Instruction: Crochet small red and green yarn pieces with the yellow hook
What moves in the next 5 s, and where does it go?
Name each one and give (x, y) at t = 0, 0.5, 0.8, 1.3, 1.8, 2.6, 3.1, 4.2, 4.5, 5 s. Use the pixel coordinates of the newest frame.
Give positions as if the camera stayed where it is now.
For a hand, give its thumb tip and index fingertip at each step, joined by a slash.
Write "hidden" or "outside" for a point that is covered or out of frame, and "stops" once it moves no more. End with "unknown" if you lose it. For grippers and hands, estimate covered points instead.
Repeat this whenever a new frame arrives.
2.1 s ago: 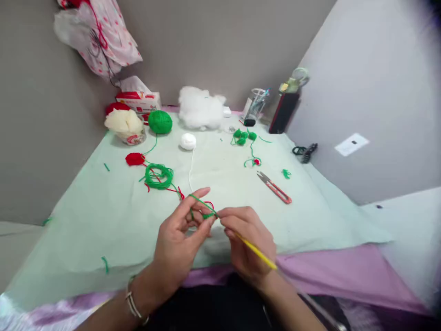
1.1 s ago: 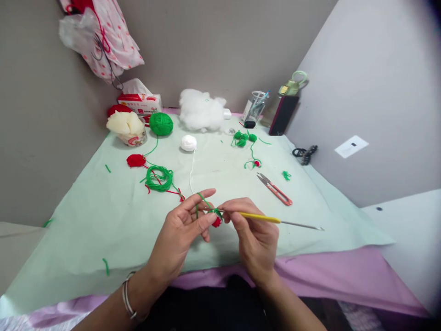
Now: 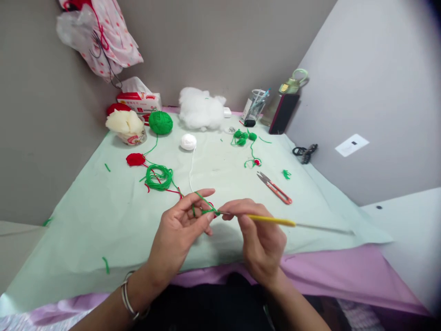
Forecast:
yellow-handled crochet hook: (270, 220) (244, 263) (272, 212) (265, 223) (262, 219) (274, 205) (280, 206) (255, 235) (258, 205) (257, 193)
small red, white and green crochet piece: (209, 213) (216, 216) (209, 212) (220, 220) (218, 216) (215, 211) (216, 211) (221, 222) (225, 219) (233, 213)
left hand: (217, 209)/(214, 190) (218, 209)/(220, 194) (215, 206)/(213, 188) (226, 214)/(220, 186) (227, 215)/(224, 194) (221, 203)/(216, 181) (223, 203)/(217, 181) (226, 205)/(224, 189) (232, 210)/(226, 187) (229, 200)/(226, 190)
right hand: (239, 214)/(225, 213) (221, 227)/(211, 221) (248, 207)/(238, 208) (236, 215)/(225, 213) (235, 210)/(224, 210) (245, 201)/(235, 202) (244, 203)/(233, 200) (233, 210)/(224, 205) (237, 199)/(228, 200) (241, 190)/(232, 192)

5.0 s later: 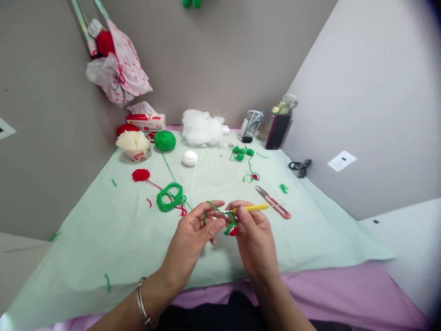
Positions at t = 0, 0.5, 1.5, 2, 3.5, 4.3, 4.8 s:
yellow-handled crochet hook: (254, 208) (179, 202) (79, 232) (239, 238) (275, 245) (247, 264) (229, 275)
small red, white and green crochet piece: (232, 227) (179, 213) (97, 235) (216, 238) (213, 224) (214, 228) (212, 231)
red thread snips: (274, 202) (268, 197) (186, 192) (240, 202) stops
left hand: (228, 215)/(225, 205) (169, 186)/(163, 191) (93, 193)/(76, 190) (213, 213)/(214, 220) (215, 217)/(212, 207) (219, 229)/(212, 216) (214, 219)/(212, 216)
right hand: (239, 205)/(231, 207) (259, 200)/(260, 191) (182, 198)/(190, 195) (224, 236)/(209, 222) (246, 237)/(231, 239) (225, 240)/(214, 230) (224, 252)/(205, 238)

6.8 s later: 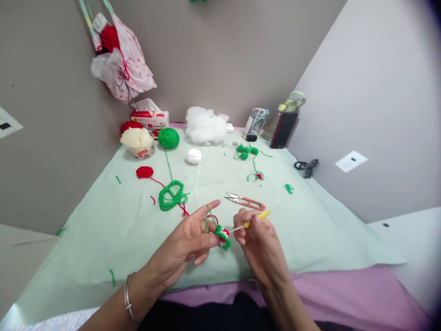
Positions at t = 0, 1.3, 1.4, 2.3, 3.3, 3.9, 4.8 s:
yellow-handled crochet hook: (257, 219) (259, 223) (256, 225) (248, 225) (244, 237) (250, 231) (246, 234)
small red, white and green crochet piece: (223, 237) (224, 229) (225, 231) (217, 229) (219, 232) (227, 233) (223, 238)
left hand: (227, 236)/(222, 201) (227, 225)/(230, 226) (228, 226)/(230, 231) (223, 225)/(219, 215) (222, 219)/(218, 225) (224, 222)/(224, 223) (221, 228)/(218, 229)
right hand: (252, 215)/(243, 225) (238, 215)/(231, 213) (232, 220)/(226, 217) (222, 222)/(225, 218) (219, 233)/(217, 228) (227, 228)/(229, 228) (224, 235)/(225, 235)

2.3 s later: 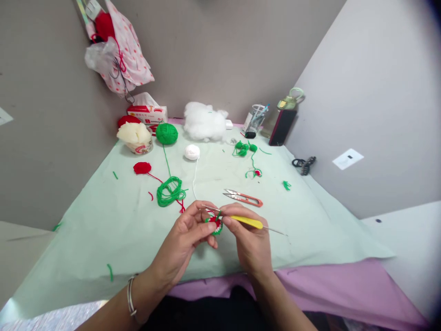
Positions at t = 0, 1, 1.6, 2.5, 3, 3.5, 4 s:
yellow-handled crochet hook: (247, 221) (243, 232) (248, 226) (244, 229) (239, 221) (243, 220) (252, 221)
small red, white and green crochet piece: (216, 224) (217, 227) (226, 228) (222, 233) (226, 228) (231, 227) (241, 231)
left hand: (222, 220)/(218, 211) (221, 215)/(216, 220) (223, 217)/(223, 219) (219, 223)/(217, 224) (214, 215)/(210, 217) (210, 208)/(211, 205) (208, 205)/(207, 210)
right hand: (221, 217)/(224, 213) (217, 228)/(216, 223) (226, 224)/(227, 223) (223, 231)/(224, 230) (228, 228)/(228, 225) (232, 225)/(233, 223) (243, 229)/(243, 228)

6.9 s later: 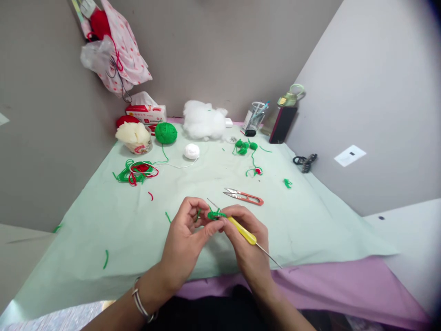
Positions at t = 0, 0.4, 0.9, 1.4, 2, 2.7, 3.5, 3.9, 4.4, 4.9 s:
yellow-handled crochet hook: (242, 230) (238, 230) (242, 225) (243, 224) (243, 223) (253, 226) (262, 256) (258, 254) (265, 247) (251, 286)
small red, white and green crochet piece: (216, 216) (215, 215) (218, 214) (220, 218) (217, 219) (224, 219) (221, 238) (221, 233) (216, 227) (213, 220)
left hand: (223, 218)/(207, 210) (211, 220)/(206, 210) (211, 214)/(206, 207) (207, 207)/(210, 219) (215, 214)/(215, 214) (200, 200)/(199, 205) (191, 198)/(209, 243) (227, 231)/(228, 207) (223, 225)/(222, 208) (220, 216)/(212, 195)
right hand: (220, 215)/(221, 217) (214, 218)/(219, 217) (219, 213)/(220, 215) (221, 211)/(221, 211) (220, 216)/(221, 213) (225, 221)/(231, 220) (227, 244)/(221, 253) (230, 243)/(219, 238) (238, 240)/(221, 229) (230, 244)/(218, 236)

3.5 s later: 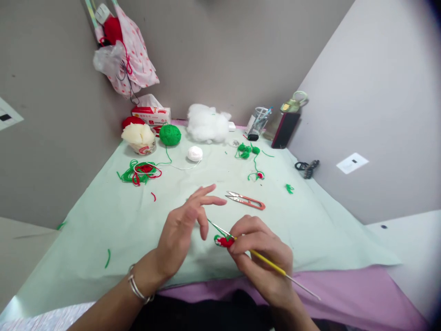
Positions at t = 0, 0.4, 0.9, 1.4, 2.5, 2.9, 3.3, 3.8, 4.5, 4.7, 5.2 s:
yellow-handled crochet hook: (265, 260) (261, 258) (269, 251) (254, 289) (269, 289) (266, 269) (264, 255) (260, 269) (272, 263) (273, 241) (269, 239)
small red, white and green crochet piece: (225, 241) (225, 236) (220, 229) (217, 222) (216, 220) (218, 220) (219, 225) (224, 227) (212, 220) (212, 220) (225, 232)
left hand: (197, 200)/(212, 245) (231, 234)/(231, 210) (226, 228)/(226, 211) (224, 219)/(215, 197) (211, 225)/(216, 202) (218, 220)/(214, 197) (221, 225)/(214, 199) (227, 227)/(226, 204) (209, 221)/(223, 205) (209, 221)/(222, 207) (228, 232)/(228, 207)
right hand: (230, 247)/(225, 255) (233, 246)/(223, 241) (242, 243)/(226, 231) (232, 247)/(222, 238) (241, 261)/(224, 244) unknown

